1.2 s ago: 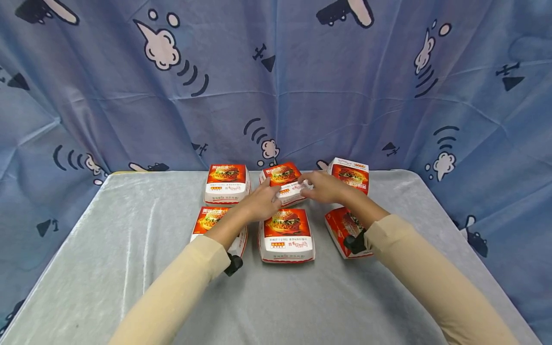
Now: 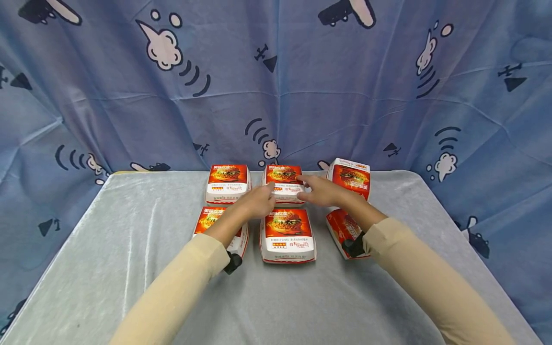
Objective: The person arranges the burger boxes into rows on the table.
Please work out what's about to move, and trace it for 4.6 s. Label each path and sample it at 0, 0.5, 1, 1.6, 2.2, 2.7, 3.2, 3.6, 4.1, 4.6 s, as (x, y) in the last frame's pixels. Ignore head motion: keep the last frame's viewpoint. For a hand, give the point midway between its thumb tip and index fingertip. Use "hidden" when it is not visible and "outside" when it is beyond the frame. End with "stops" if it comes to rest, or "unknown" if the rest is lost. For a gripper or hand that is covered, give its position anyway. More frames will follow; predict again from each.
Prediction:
left hand: (285, 187) (285, 188) (294, 184) (341, 208) (362, 238) (369, 251) (370, 253) (368, 253) (366, 243) (362, 246)
right hand: (306, 185) (307, 185) (323, 184) (359, 193) (377, 209) (376, 212) stops

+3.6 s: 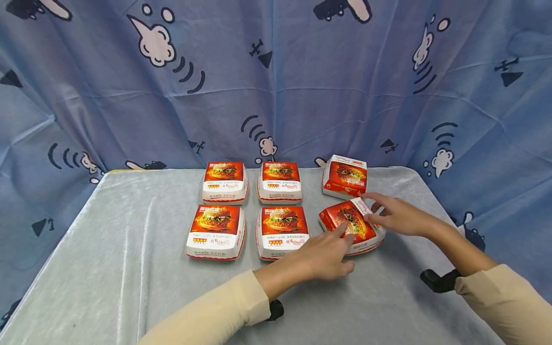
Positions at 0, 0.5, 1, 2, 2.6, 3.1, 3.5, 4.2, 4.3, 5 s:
left hand: (365, 250) (362, 240) (359, 243) (363, 242) (364, 244) (361, 245) (361, 246) (363, 247) (363, 245) (348, 193)
right hand: (370, 208) (368, 213) (369, 210) (369, 212) (367, 213) (364, 214) (363, 214) (363, 214) (363, 214) (370, 177)

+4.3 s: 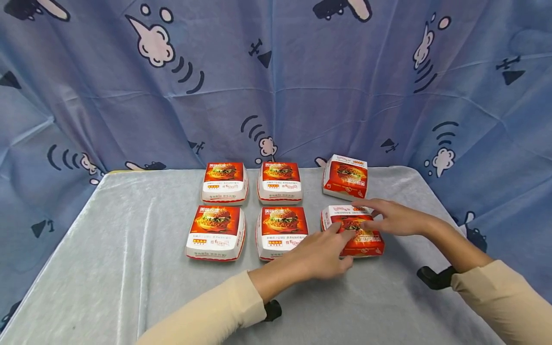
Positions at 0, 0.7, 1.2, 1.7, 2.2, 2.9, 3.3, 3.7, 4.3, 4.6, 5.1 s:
red and white burger box: (346, 176) (346, 176) (347, 177) (344, 177) (338, 178) (336, 180) stops
left hand: (364, 246) (348, 193) (343, 183) (340, 181) (339, 184) (338, 188) (347, 189) (346, 193) (348, 194) (344, 191) (343, 192)
right hand: (364, 214) (371, 177) (366, 176) (360, 179) (355, 181) (353, 178) (351, 180) (353, 178) (354, 179) stops

